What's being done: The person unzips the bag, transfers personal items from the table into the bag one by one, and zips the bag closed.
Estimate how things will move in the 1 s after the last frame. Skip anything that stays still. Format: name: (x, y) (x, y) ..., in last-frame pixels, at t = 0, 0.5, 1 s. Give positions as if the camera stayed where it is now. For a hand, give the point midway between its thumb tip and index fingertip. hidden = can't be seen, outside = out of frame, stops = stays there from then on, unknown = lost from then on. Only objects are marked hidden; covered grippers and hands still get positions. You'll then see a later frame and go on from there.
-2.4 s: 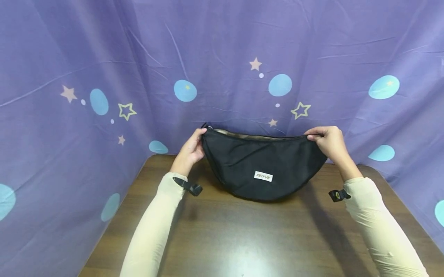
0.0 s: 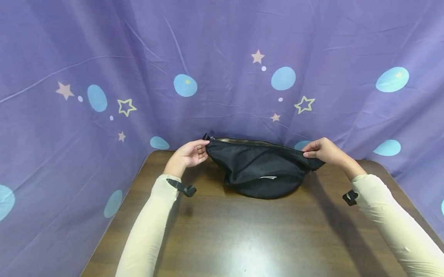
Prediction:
right hand: (297, 154) (289, 147) (287, 141)

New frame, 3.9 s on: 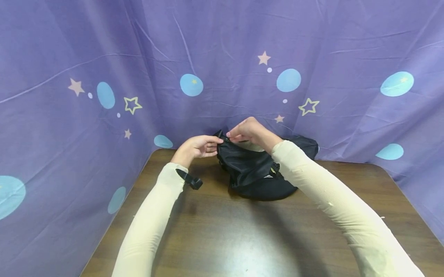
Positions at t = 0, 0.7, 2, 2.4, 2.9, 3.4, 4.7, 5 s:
right hand: (223, 136) (224, 140) (230, 144) (236, 145) (242, 145) (248, 148) (267, 142) (269, 141)

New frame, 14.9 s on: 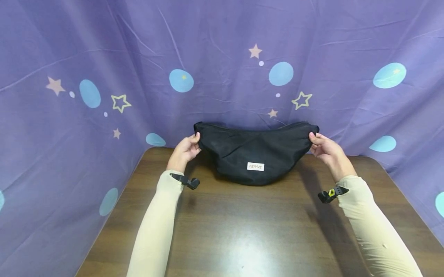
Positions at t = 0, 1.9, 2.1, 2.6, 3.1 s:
left hand: (196, 133) (199, 143) stops

